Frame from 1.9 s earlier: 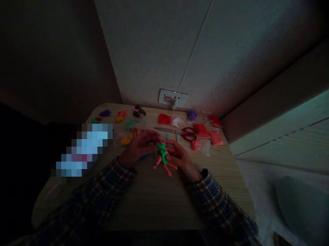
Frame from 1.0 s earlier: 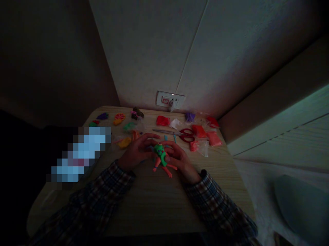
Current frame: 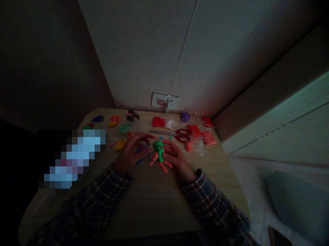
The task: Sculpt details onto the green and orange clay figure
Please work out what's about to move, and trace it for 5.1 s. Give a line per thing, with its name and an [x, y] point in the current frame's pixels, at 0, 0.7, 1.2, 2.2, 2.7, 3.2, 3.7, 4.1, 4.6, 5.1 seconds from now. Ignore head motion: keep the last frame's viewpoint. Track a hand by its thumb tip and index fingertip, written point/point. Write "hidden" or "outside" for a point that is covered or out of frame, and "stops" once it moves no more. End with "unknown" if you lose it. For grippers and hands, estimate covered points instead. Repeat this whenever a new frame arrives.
green and orange clay figure: [160, 154] [160, 152] [161, 154] [163, 151] [160, 160] [160, 163] [159, 171] [158, 175] [158, 178] [158, 178]
left hand: [153, 149]/[153, 139] [160, 159]/[159, 141] [159, 159]/[158, 143] [148, 148]/[150, 139] [160, 161]/[157, 157] [157, 166]/[155, 162] [159, 170]/[154, 166] [157, 172]/[152, 173] [150, 169]/[150, 168] [143, 183]/[155, 162]
right hand: [161, 154]/[158, 143] [161, 154]/[159, 143] [161, 155]/[154, 157] [163, 152]/[164, 154] [159, 161]/[160, 161] [161, 166]/[160, 160] [160, 170]/[163, 172] [161, 175]/[163, 175] [163, 175]/[166, 175] [164, 182]/[159, 162]

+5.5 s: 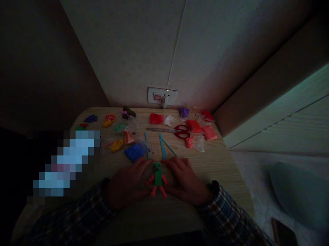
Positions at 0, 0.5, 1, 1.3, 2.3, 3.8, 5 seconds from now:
left hand: [153, 187]/[153, 162] [154, 188]/[154, 164] [154, 186]/[154, 164] [151, 185]/[152, 163] [148, 182]/[150, 178] [151, 183]/[155, 175] [147, 181]/[155, 175]
right hand: [162, 188]/[160, 164] [161, 187]/[158, 165] [161, 186]/[158, 164] [161, 187]/[160, 166] [168, 184]/[165, 177] [166, 175]/[165, 174] [166, 176]/[164, 175]

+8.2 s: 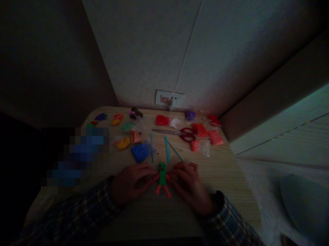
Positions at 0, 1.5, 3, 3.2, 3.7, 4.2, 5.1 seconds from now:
right hand: [170, 178]/[166, 176] [168, 179]/[165, 176] [169, 184]/[168, 177] [170, 184]/[167, 178] [171, 182]/[167, 176] stops

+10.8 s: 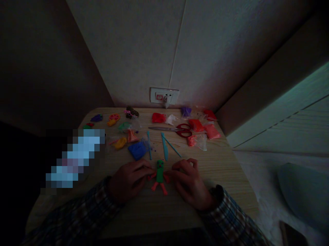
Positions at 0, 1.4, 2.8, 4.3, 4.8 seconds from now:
left hand: [145, 175]/[157, 174] [146, 176]/[157, 172] [147, 178]/[157, 173] [152, 181]/[155, 173] [153, 182]/[156, 174]
right hand: [177, 179]/[164, 175] [174, 176]/[166, 177] [166, 182]/[163, 175] stops

